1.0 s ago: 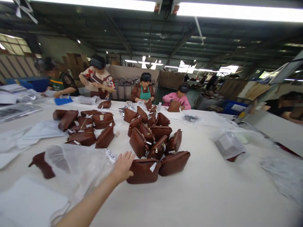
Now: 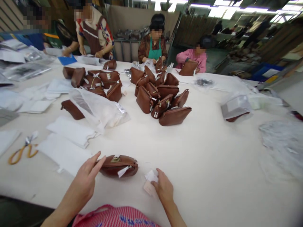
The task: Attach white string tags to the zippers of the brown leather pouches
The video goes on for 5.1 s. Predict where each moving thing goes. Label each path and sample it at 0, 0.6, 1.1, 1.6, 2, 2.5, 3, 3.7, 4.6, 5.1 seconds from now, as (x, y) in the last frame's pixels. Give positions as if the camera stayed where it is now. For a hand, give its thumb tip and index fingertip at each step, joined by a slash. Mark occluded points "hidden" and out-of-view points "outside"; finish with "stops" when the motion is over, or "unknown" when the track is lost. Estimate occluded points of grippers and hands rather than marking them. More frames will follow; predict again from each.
white paper string tag: (151, 182) (149, 186) (161, 204) (168, 197) (163, 192) (159, 185) (151, 183) stops
left hand: (91, 177)/(103, 162) (141, 197)/(150, 182) (150, 185)/(153, 180) (138, 175)/(138, 181) (146, 172)/(156, 171) (138, 156)/(143, 154) (137, 164)/(140, 161) (138, 163)/(142, 164) (136, 163)/(140, 164) (136, 159)/(140, 161)
right hand: (155, 182)/(156, 171) (152, 186)/(153, 188) (156, 191)/(152, 190) (162, 185)/(159, 188) (151, 176)/(144, 175) (148, 166)/(149, 175) (141, 167)/(144, 173) (140, 170)/(143, 174) (139, 169)/(143, 174) (139, 168)/(140, 172)

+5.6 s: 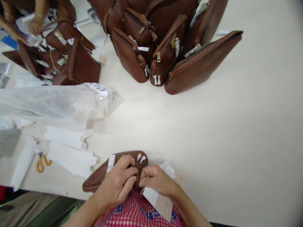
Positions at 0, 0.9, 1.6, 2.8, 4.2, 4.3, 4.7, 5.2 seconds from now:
brown leather pouch: (116, 171) (117, 171) (116, 171) (110, 176) (110, 190) (111, 188) (112, 182) (111, 182)
white paper string tag: (158, 203) (160, 202) (159, 196) (149, 199) (156, 226) (156, 223) (160, 212) (160, 217)
left hand: (134, 177)/(137, 182) (133, 174)/(137, 182) (133, 173)/(138, 178) (131, 172)/(136, 168) (136, 204)/(142, 216) (138, 201)/(140, 213) (143, 182)/(147, 190) (146, 188)/(150, 196)
right hand: (138, 187)/(142, 186) (142, 179)/(142, 181) (139, 167)/(142, 173) (135, 167)/(138, 169) (146, 179)/(138, 169) (146, 178)/(138, 168) (148, 178)/(144, 176) (149, 187)/(151, 192)

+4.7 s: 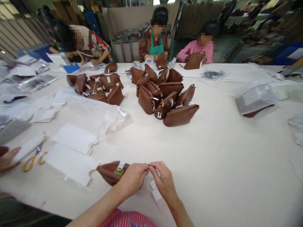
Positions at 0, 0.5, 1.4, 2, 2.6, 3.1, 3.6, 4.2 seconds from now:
white paper string tag: (156, 192) (156, 192) (157, 193) (157, 193) (156, 193) (156, 192) (157, 194) (148, 179)
left hand: (147, 170)/(148, 178) (149, 173)/(150, 182) (145, 170)/(151, 166) (149, 172)/(149, 177) (147, 173)/(148, 178) (146, 174)/(147, 179) (147, 175)/(147, 179) (149, 170)/(149, 174)
right hand: (151, 166)/(147, 168) (154, 166)/(151, 178) (152, 172)/(153, 175) (155, 173)/(155, 175) (153, 173)/(151, 175) (151, 173)/(150, 177) (152, 174)/(150, 178) unknown

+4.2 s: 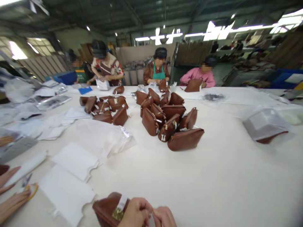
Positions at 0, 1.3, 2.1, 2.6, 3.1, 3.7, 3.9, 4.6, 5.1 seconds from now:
brown leather pouch: (116, 213) (131, 143) (124, 113) (125, 114) (130, 115) stops
brown leather pouch: (150, 122) (150, 122) (150, 122) (148, 121) (144, 127) (139, 200) (138, 198) (131, 198) (131, 198)
white paper string tag: (151, 221) (150, 129) hidden hidden hidden hidden hidden hidden hidden
left hand: (153, 209)/(153, 215) (126, 138)/(126, 132) (123, 107)/(120, 104) (132, 115)/(132, 109) (130, 143)/(128, 132) (124, 199)/(130, 196) (122, 200)/(129, 187) outside outside/(167, 226)

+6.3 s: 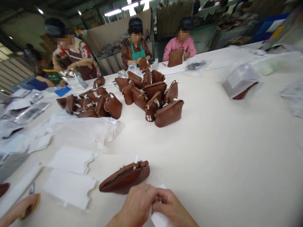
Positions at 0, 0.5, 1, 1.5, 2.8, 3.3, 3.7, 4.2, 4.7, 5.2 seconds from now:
brown leather pouch: (125, 178) (125, 178) (125, 178) (124, 179) (122, 181) (122, 180) (122, 181) (121, 184) (121, 183) (118, 186)
white paper string tag: (160, 219) (159, 194) (156, 185) (156, 180) (157, 190) (155, 190) (153, 193) (155, 193) (153, 193) (153, 196)
left hand: (151, 199)/(154, 202) (149, 195)/(156, 188) (147, 174)/(150, 173) (144, 170)/(148, 170) (141, 169)/(147, 172) (142, 168)/(146, 171) (142, 170)/(146, 173) (140, 177)/(145, 176) (142, 182)/(145, 174) (144, 182)/(137, 183)
right hand: (153, 213)/(149, 206) (157, 193)/(153, 183) (155, 175)/(154, 182) (151, 161)/(149, 167) (147, 173)/(145, 175) (146, 172)/(146, 176) (144, 173)/(144, 177) (145, 176)/(145, 178) (145, 175)/(143, 176) (145, 180)/(142, 178)

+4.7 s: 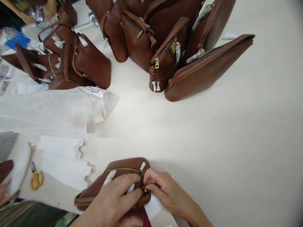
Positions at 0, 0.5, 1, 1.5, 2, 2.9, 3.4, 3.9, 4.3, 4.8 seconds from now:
white paper string tag: (160, 214) (160, 214) (165, 208) outside (172, 223) outside outside outside (164, 224) (165, 223)
left hand: (143, 220)/(148, 194) (147, 226)/(136, 207) outside/(134, 205) outside/(133, 203) (144, 224)/(133, 204) (131, 200)/(136, 192) (130, 201)/(135, 193) (129, 203)/(133, 198) (130, 202)/(133, 200) (132, 183)/(137, 192)
right hand: (148, 186)/(145, 190) (148, 191)/(144, 191) (140, 190)/(141, 191) (146, 212)/(140, 191) (140, 190)/(141, 193) (140, 211)/(138, 193) (145, 207)/(140, 192) (138, 204)/(143, 199) (142, 198)/(139, 198) (139, 197)/(142, 192)

